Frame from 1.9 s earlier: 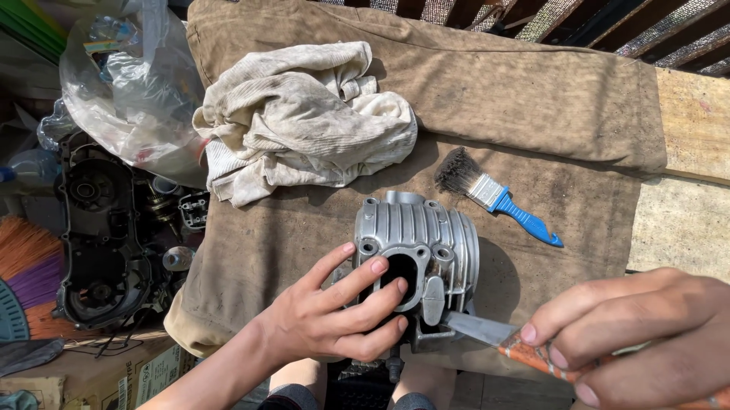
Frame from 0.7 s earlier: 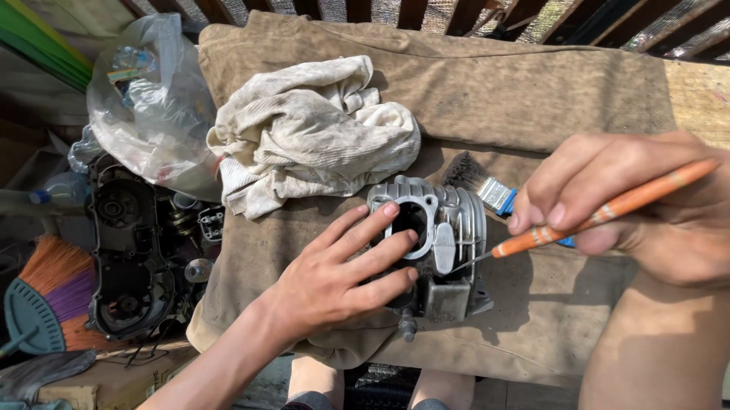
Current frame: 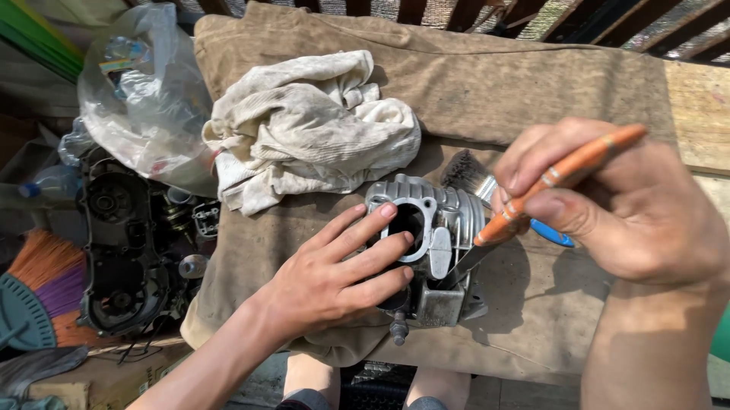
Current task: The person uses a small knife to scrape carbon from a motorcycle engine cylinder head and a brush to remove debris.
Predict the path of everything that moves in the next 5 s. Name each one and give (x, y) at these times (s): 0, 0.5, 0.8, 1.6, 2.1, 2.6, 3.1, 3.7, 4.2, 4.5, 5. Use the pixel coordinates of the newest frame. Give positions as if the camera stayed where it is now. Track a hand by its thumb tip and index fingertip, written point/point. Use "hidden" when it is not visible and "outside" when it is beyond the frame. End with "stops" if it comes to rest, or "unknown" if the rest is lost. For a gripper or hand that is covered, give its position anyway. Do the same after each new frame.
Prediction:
metal engine cylinder head: (424, 251) (430, 240) (428, 231) (428, 228) (429, 242) (444, 267) (442, 256) (441, 251) (438, 242) (437, 242) (443, 242)
orange-handled knife: (493, 230) (501, 189) (498, 164) (503, 162) (543, 192) (498, 286) (536, 265) (542, 241) (526, 199) (529, 195) (506, 194)
left hand: (382, 282)/(404, 270) (385, 288)/(414, 250) (380, 286)/(408, 235) (380, 284)/(409, 223) (375, 295)/(405, 252) (401, 308)/(419, 301) (397, 295)/(419, 284) (385, 307)/(419, 268) (381, 296)/(420, 240) (380, 297)/(423, 237) (381, 298)/(433, 234)
right hand: (531, 205)/(520, 194) (540, 144)/(524, 137) (532, 113)/(515, 116) (555, 100)/(534, 112) (640, 148)/(616, 143) (532, 275)/(518, 260) (608, 244)/(591, 239) (624, 209)/(601, 205) (595, 163)/(570, 173) (610, 158)/(577, 161) (554, 138)/(534, 167)

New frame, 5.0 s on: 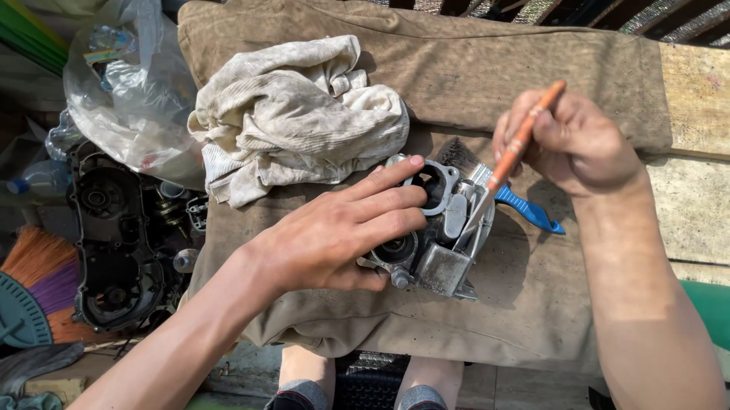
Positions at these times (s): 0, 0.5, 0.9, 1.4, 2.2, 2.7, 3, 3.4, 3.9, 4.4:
metal engine cylinder head: (433, 230) (434, 231) (433, 231) (438, 230) (431, 269) (402, 289) (403, 288) (412, 277) stops
orange-handled knife: (497, 180) (503, 182) (503, 196) (509, 167) (615, 326) (580, 336) (558, 342) (490, 361) (480, 369) (467, 359)
left hand: (373, 288)/(423, 222) (376, 291)/(425, 225) (377, 291)/(428, 219) (380, 288)/(434, 220) (399, 349)/(417, 307) (364, 340)/(368, 352) (368, 341)/(368, 347) (386, 344)/(384, 334) (390, 353)/(390, 328) (389, 350)/(390, 328)
right hand: (545, 121)/(525, 152) (557, 132)/(522, 141) (578, 145)/(557, 152) (590, 90)/(552, 116) (678, 303)/(677, 324) unknown

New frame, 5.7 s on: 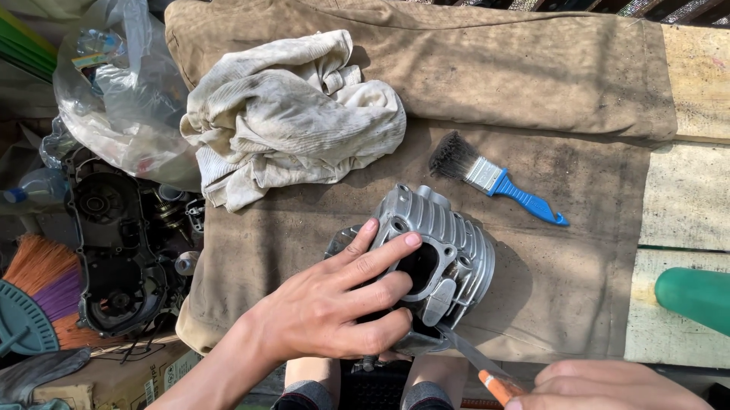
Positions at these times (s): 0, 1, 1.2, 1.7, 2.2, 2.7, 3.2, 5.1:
metal engine cylinder head: (425, 268) (423, 268) (424, 271) (425, 272) (426, 280) (430, 275) (430, 267) (436, 177)
orange-handled knife: (488, 379) (477, 365) (466, 352) (479, 362) (493, 355) (479, 346) (494, 325) hidden
left hand: (397, 338)/(396, 318) (395, 335)/(399, 315) (395, 350)/(397, 322) (400, 351)/(395, 323) (396, 360)/(399, 330) (398, 349)/(409, 322) (400, 330)/(415, 311) (440, 230)/(411, 139)
right hand: outside/(513, 402) outside/(495, 396) (516, 408)/(511, 379) (523, 407)/(510, 392) (530, 390)/(538, 369) (510, 380)/(514, 357) (529, 345)/(535, 339) unknown

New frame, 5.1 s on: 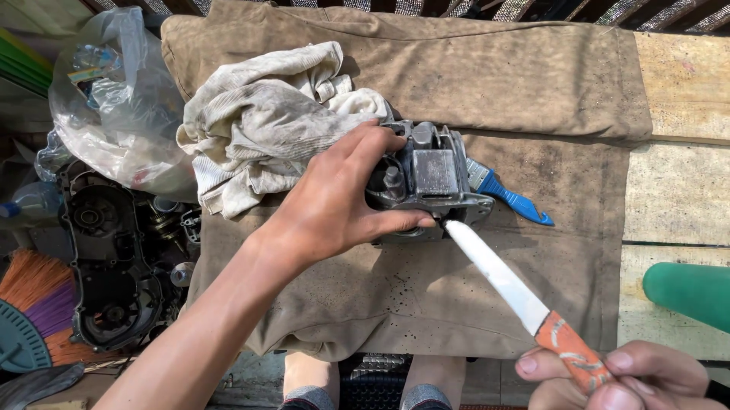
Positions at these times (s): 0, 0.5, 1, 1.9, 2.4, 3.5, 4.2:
metal engine cylinder head: (422, 180) (424, 185) (428, 188) (421, 191) (424, 194) (428, 256) (427, 263)
orange-handled knife: hidden hidden (498, 326) (497, 312) (500, 307) hidden (579, 372)
left hand: (427, 230)/(397, 145) (430, 241)/(401, 163) (431, 249)/(409, 172) (421, 250)/(399, 178) (431, 255)/(403, 183) (434, 346)/(416, 326) (425, 348)/(419, 335)

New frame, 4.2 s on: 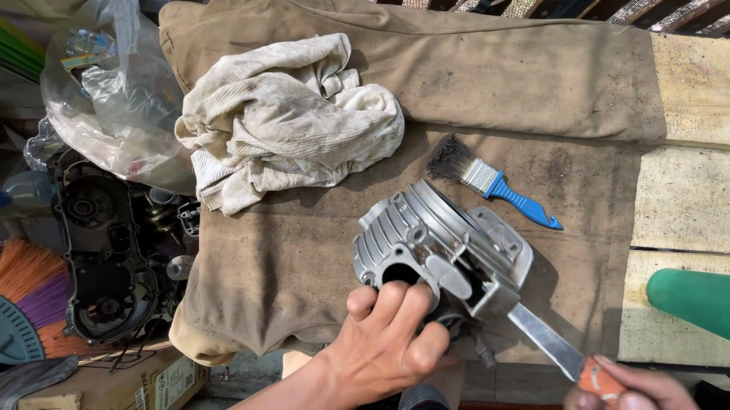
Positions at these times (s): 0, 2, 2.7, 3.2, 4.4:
metal engine cylinder head: (440, 262) (436, 261) (432, 253) (438, 254) (422, 250)
orange-handled knife: (583, 372) (578, 374) (572, 347) (566, 333) (569, 335)
left hand: (436, 349)/(432, 336) (449, 343)/(435, 330) (448, 345)/(437, 320) (451, 339)/(444, 322) (442, 344)/(416, 299)
right hand: (609, 370)/(587, 390) (596, 359)/(577, 399) (618, 360)/(588, 335) (607, 352)/(583, 329) (632, 348)/(607, 329)

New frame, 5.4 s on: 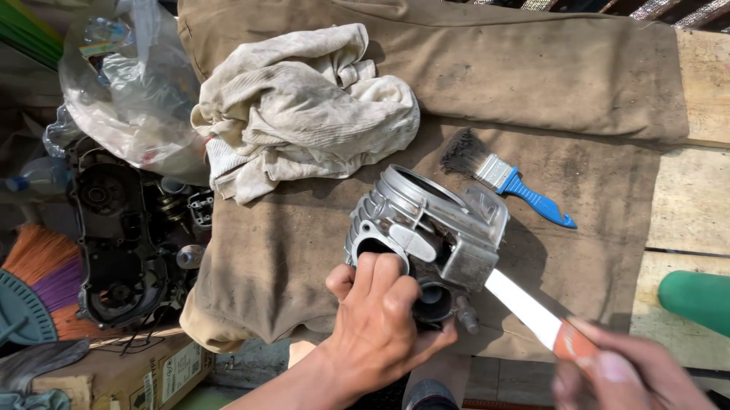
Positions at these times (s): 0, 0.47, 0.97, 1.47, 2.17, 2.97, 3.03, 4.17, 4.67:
metal engine cylinder head: (427, 243) (428, 239) (424, 236) (421, 230) (413, 236) (417, 229) (419, 229) (407, 234) (399, 235)
orange-handled knife: (560, 337) (542, 313) (537, 306) (535, 300) (531, 292) (575, 319) (544, 300) (526, 292) (536, 306)
left hand: (447, 329)/(415, 284) (448, 331)/(423, 284) (445, 317)/(415, 274) (447, 308)/(413, 268) (439, 308)/(399, 266) (443, 302)/(405, 255) (444, 303)/(407, 257) (434, 305)/(393, 263) (429, 307)/(381, 268)
right hand: (590, 339)/(563, 315) (591, 340)/(560, 312) (584, 324)/(554, 300) unknown

